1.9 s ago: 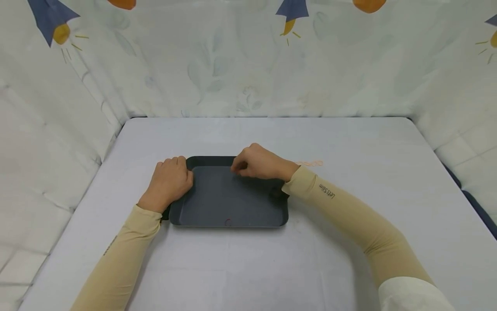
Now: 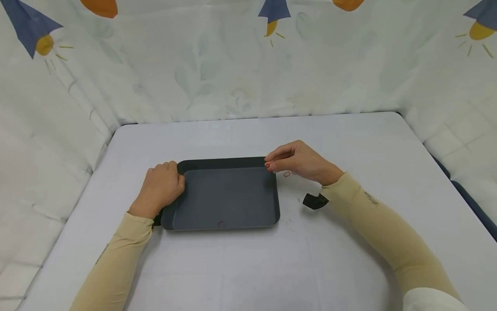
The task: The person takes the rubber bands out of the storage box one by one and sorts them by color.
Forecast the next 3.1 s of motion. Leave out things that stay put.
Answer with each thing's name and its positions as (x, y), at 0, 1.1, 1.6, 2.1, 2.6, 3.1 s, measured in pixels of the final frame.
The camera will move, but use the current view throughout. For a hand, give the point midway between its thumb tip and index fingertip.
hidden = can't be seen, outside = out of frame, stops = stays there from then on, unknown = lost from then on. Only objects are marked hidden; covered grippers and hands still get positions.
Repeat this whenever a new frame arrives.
red rubber band: (269, 168) (301, 164) (298, 168) (300, 168) stops
right hand: (261, 165) (297, 163) (294, 167) (294, 169) (297, 168) (301, 166)

